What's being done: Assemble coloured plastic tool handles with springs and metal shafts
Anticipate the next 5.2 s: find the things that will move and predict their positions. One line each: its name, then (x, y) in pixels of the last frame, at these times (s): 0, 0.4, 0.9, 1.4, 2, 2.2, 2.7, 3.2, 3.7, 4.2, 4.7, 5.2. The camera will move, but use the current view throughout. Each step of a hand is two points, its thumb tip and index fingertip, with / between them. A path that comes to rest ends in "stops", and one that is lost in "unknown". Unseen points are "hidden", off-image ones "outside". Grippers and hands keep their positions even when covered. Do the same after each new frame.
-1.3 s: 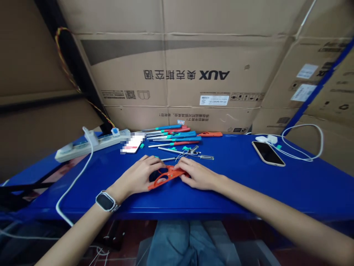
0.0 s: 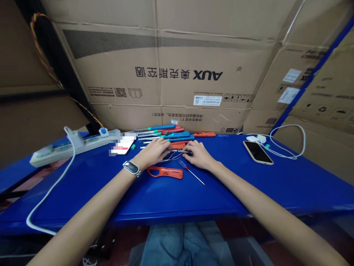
metal shaft with wired mechanism: (177, 151) (171, 146) (170, 154) (165, 160) (164, 161) (165, 158) (159, 158) (154, 161) (154, 161) (158, 166) (162, 169) (163, 170)
left hand: (169, 150)/(169, 152) (167, 149)/(172, 143) (167, 158)/(172, 154) (167, 162)/(167, 161) (169, 164)/(170, 159) (168, 161)/(173, 156) (155, 157)/(157, 158) (151, 160)/(152, 162) (150, 160)/(151, 161) (160, 179)/(158, 182) (165, 175)/(162, 177) (165, 175)/(166, 176)
right hand: (183, 155)/(183, 154) (179, 147)/(177, 150) (177, 154)/(176, 155) (172, 161)/(170, 161) (173, 162)/(171, 163) (174, 164)/(169, 161) (176, 167)/(174, 161) (170, 169)/(171, 169) (169, 166)/(169, 166) (170, 168)/(172, 172) (171, 171)/(172, 173) (172, 174)/(173, 175)

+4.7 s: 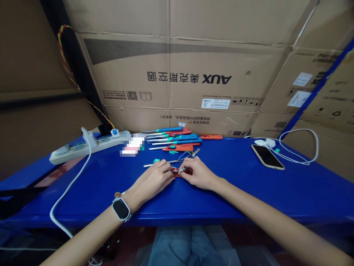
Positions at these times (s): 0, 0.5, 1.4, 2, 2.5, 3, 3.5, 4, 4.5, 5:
left hand: (175, 176)/(171, 179) (175, 177)/(176, 177) (177, 177)/(177, 180) (175, 173)/(179, 172) (174, 174)/(177, 175) (171, 174)/(176, 176) (175, 176)/(177, 178) (175, 182)/(179, 181) (185, 167)/(181, 171) (182, 181)/(182, 174)
right hand: (181, 173)/(182, 174) (181, 175)/(182, 176) (183, 173)/(184, 175) (183, 173)/(184, 176) (182, 173)/(184, 176) (183, 173)/(183, 176) (186, 172)/(184, 174) (182, 170)/(182, 167) (186, 171)/(183, 167) (188, 176)/(185, 172)

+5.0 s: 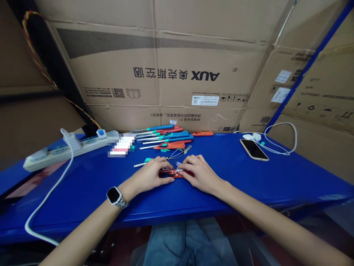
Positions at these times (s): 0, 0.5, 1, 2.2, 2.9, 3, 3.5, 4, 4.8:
orange handle shell half: (174, 174) (173, 174) (172, 175) (170, 174) (168, 174) (168, 174) (169, 174) (169, 174) (165, 175)
metal shaft with wired mechanism: (166, 171) (166, 171) (164, 172) (160, 172) (152, 173) (152, 173) (150, 174) stops
left hand: (174, 179)/(174, 172) (175, 179)/(174, 172) (163, 174)/(169, 174) (160, 172)/(163, 175) (156, 174)/(160, 175) (155, 174)/(161, 172) (154, 174)/(159, 175) (154, 174)/(161, 172) (156, 174)/(162, 175)
right hand: (180, 173)/(177, 170) (180, 172)/(176, 172) (180, 172)/(176, 172) (172, 170)/(170, 173) (175, 179)/(170, 176) (175, 179)/(170, 176) (175, 178)/(170, 176) (173, 178)/(172, 176) (164, 174)/(161, 177)

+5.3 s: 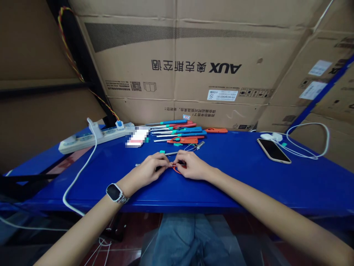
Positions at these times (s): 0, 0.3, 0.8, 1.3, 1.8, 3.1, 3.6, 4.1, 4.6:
orange handle shell half: (178, 168) (178, 168) (189, 168) (182, 168) stops
metal shaft with wired mechanism: (165, 166) (165, 165) (163, 165) (165, 165) (164, 166) (174, 165) (165, 167) (174, 166) (139, 167)
left hand: (169, 166)/(173, 170) (168, 166)/(173, 171) (170, 166)/(170, 170) (170, 166)/(172, 168) (170, 166)/(171, 170) (173, 165)/(176, 168) (176, 164)/(176, 167) (173, 164)/(174, 169) (172, 172)/(180, 169)
right hand: (178, 166)/(174, 168) (179, 165)/(175, 168) (189, 144)/(183, 145) (182, 165)/(181, 166) (185, 165)/(184, 168) (188, 164)/(186, 168) (188, 165)/(186, 167) stops

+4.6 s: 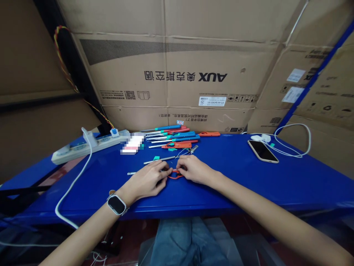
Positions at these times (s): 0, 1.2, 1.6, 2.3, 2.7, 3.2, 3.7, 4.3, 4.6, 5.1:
metal shaft with wired mechanism: (133, 174) (160, 172) (160, 172) (160, 171) (160, 171) (162, 172) hidden hidden hidden hidden
green plastic trigger: hidden (173, 153) (176, 164) (173, 173) (174, 173) (177, 174) (177, 173) stops
left hand: (167, 177)/(174, 174) (169, 154)/(175, 152) (171, 160)/(177, 161) (170, 169)/(172, 172) (171, 169)/(174, 172) (174, 171)/(174, 174) (171, 179)/(171, 180) (170, 177)/(169, 180) stops
right hand: (180, 170)/(178, 173) (175, 155)/(176, 159) (179, 163)/(179, 168) (182, 178)/(180, 179) (184, 177)/(180, 176) (176, 176)/(180, 171) (178, 175)/(178, 175) (182, 170)/(179, 173) (175, 175)/(174, 173) (176, 172)/(175, 173)

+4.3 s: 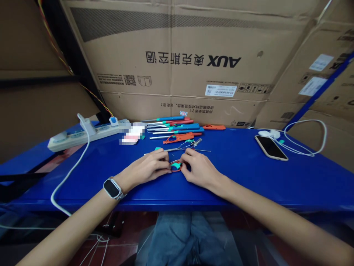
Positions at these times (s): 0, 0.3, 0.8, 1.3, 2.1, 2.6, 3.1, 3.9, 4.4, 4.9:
orange handle shell half: (181, 166) (180, 167) (179, 167) (179, 167) (179, 164) (180, 164) (180, 165) (188, 164) stops
orange handle shell half: (182, 137) (182, 137) (182, 137) (182, 137) (182, 137) (182, 137) (182, 137) (182, 137) (176, 136) (184, 126)
left hand: (171, 170)/(170, 172) (171, 169)/(171, 173) (171, 169)/(171, 172) (170, 169)/(172, 171) (171, 162)/(173, 163) (168, 164)/(169, 166) (167, 164)/(171, 166) (165, 164)/(173, 162) (167, 138)/(172, 139) (163, 133)/(168, 131)
right hand: (184, 164)/(181, 166) (176, 168)/(175, 166) (178, 165)/(176, 166) (178, 164)/(178, 166) (178, 165)/(177, 163) (178, 165)/(180, 164) (179, 165)/(178, 165) (190, 143)/(186, 142) (176, 139)/(176, 138) (188, 132)/(182, 127)

